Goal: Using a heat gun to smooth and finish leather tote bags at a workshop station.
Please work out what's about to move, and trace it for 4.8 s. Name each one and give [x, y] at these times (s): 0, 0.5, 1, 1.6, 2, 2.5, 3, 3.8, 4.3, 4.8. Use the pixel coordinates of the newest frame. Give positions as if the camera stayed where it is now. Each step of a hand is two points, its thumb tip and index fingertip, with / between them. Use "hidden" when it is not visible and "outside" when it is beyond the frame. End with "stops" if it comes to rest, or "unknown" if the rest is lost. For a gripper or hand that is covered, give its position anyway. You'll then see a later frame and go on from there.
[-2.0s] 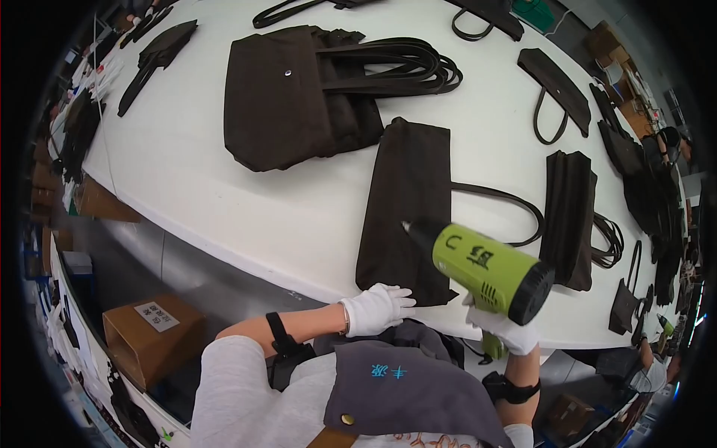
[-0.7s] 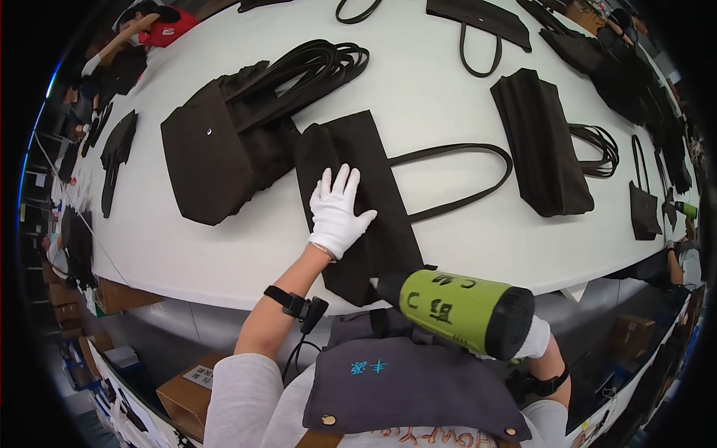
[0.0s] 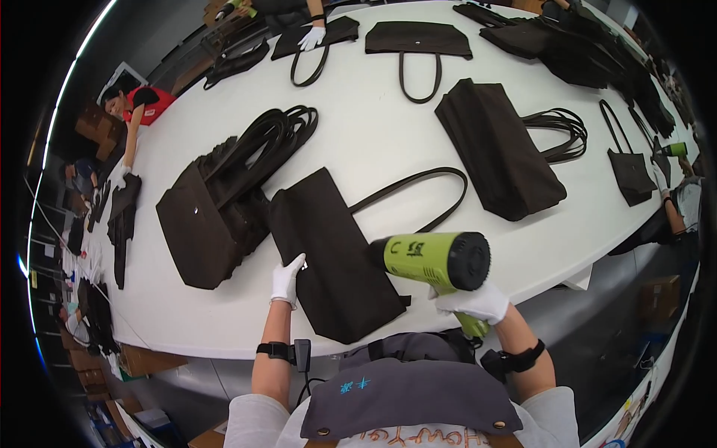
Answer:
green and black heat gun: [431, 260] [469, 315] [491, 299] [505, 279] [457, 277] [441, 302] [452, 332] [384, 299] [388, 323] [377, 296]
dark brown tote bag: [334, 255] [376, 120] [587, 83] [505, 140] stops
dark brown tote bag: [193, 224] [193, 224] [193, 224] [193, 224] [197, 229] [197, 229] [320, 266] [355, 257] [351, 256] [348, 257]
left hand: [302, 254]/[302, 257] [355, 99]/[364, 110] [540, 16]/[549, 30] [399, 162]/[385, 152] [235, 209]/[221, 205] [232, 202]/[228, 200] [326, 276]/[320, 262] [320, 294]/[317, 287] [309, 301]/[319, 292] [318, 266]/[315, 252]
right hand: [436, 304]/[433, 295] [490, 352]/[475, 331] [503, 337]/[494, 318] [516, 327]/[506, 312] [484, 299]/[475, 279] [435, 313]/[434, 280] [421, 387]/[435, 351] [376, 345]/[377, 320] [380, 366]/[375, 344] [368, 341]/[369, 315]

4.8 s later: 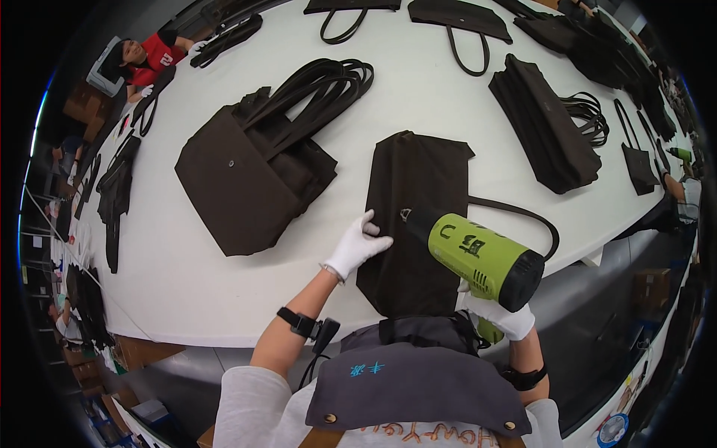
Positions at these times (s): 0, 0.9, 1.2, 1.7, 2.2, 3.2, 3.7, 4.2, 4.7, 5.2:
green and black heat gun: [477, 253] [475, 254] [473, 256] [467, 251] [485, 212] [481, 226] [470, 307] [479, 324] [447, 314] [446, 287]
dark brown tote bag: [417, 218] [414, 219] [417, 217] [413, 219] [416, 218] [418, 216] [417, 206] stops
left hand: [383, 229]/[371, 215] [387, 202]/[366, 206] [391, 234]/[379, 231] [384, 178]/[365, 181] [405, 162]/[391, 159] [395, 212]/[383, 209] [364, 243]/[364, 257] [359, 320]/[377, 307] [365, 329]/[376, 323] [383, 322]/[391, 315]
right hand: [468, 302]/[468, 274] [469, 303]/[465, 269] [469, 303]/[467, 270] [462, 299]/[460, 270] [476, 261]/[474, 237] [483, 271]/[480, 248] [473, 355]/[467, 328] [476, 369]/[477, 332] [451, 363]/[450, 330] [452, 338]/[447, 312]

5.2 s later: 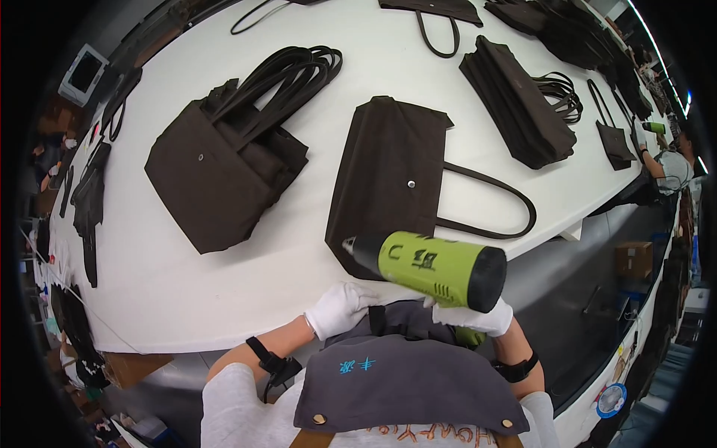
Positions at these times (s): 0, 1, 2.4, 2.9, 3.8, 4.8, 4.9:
green and black heat gun: [429, 265] [485, 266] [490, 288] [496, 286] [509, 217] [488, 173] [493, 139]
left hand: [367, 309]/[374, 301] [405, 269]/[404, 266] [397, 297]/[403, 283] [381, 305]/[385, 298] [381, 289]/[381, 288] [380, 282]/[379, 284] [379, 279]/[378, 281]
right hand: [441, 318]/[433, 291] [478, 315]/[475, 296] [494, 339]/[492, 307] [504, 336]/[496, 309] [513, 272]/[507, 247] [504, 205]/[497, 188] [501, 190]/[494, 169]

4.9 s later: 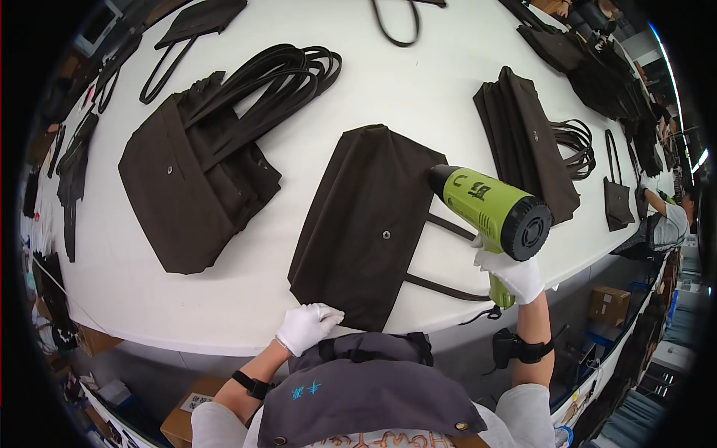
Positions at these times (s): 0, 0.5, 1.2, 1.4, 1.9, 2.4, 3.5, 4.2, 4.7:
green and black heat gun: [487, 205] [484, 173] [510, 183] [501, 229] [507, 231] [490, 195] [486, 270] [483, 202] [429, 164]
dark brown tote bag: [365, 227] [361, 225] [364, 225] [364, 223] [357, 228] [347, 227] [356, 225] stops
left hand: [338, 319]/[337, 319] [336, 312]/[336, 312] [332, 310]/[336, 310] [338, 310]/[339, 308] [420, 193]/[424, 162] [338, 137]/[331, 135] [322, 229]/[308, 211] [311, 271]/[308, 269] [304, 266]/[309, 269]
right hand: [480, 264]/[479, 238] [483, 222]/[480, 208] [503, 236]/[503, 220] [503, 274]/[500, 257] [502, 278]/[500, 261] [486, 246]/[483, 230] [495, 319]/[491, 295] [470, 255]/[471, 235] [416, 220]/[417, 194]

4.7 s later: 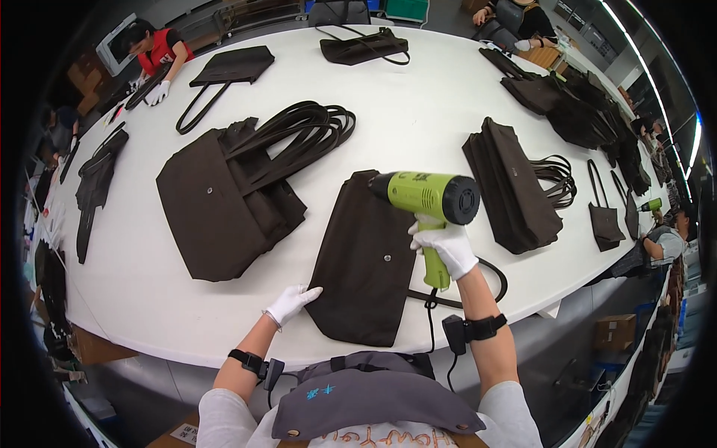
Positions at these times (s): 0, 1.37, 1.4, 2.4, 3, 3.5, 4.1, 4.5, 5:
green and black heat gun: [426, 195] [404, 262] [404, 262] [439, 372] [468, 242] [453, 228] [438, 212] [436, 206] [440, 213]
left hand: [320, 290]/[322, 295] [313, 272]/[317, 291] [314, 272]/[318, 290] [316, 288]/[318, 296] [311, 291]/[308, 286] [374, 250]/[379, 213] [389, 217]/[377, 185] [390, 239]/[379, 208] [382, 253]/[376, 220]
right hand: [417, 238]/[417, 220] [396, 313]/[394, 301] [397, 311]/[395, 299] [440, 413]/[443, 385] [456, 287]/[457, 274] [441, 278]/[443, 260] [429, 257]/[429, 240] [426, 252]/[426, 232] [430, 259]/[430, 237]

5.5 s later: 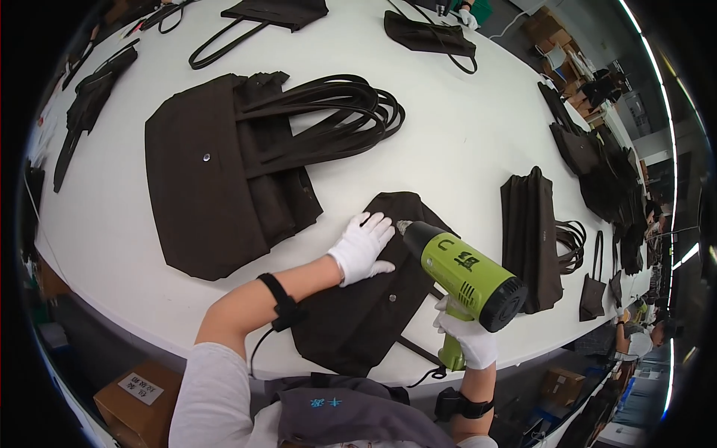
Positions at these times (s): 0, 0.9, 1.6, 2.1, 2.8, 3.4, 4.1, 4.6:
green and black heat gun: [465, 272] [458, 273] [462, 273] [439, 319] [400, 348] [419, 359] [411, 351] [408, 371]
dark brown tote bag: [371, 287] [371, 288] [372, 285] [375, 283] [371, 287] [378, 285] [383, 277] [378, 284]
left hand: [392, 266]/[389, 229] [378, 294]/[380, 255] [350, 375]/[353, 347] [346, 381]/[347, 359] [333, 370]/[327, 368] [319, 317]/[311, 279] [354, 329]/[359, 298] [331, 371]/[343, 359]
right hand: [440, 321]/[448, 294] [439, 322]/[442, 301] [447, 323]/[449, 298] [434, 365]/[434, 342] [401, 391]/[392, 368] [407, 404]/[409, 376] [401, 396]/[402, 377] [404, 418]/[405, 393]

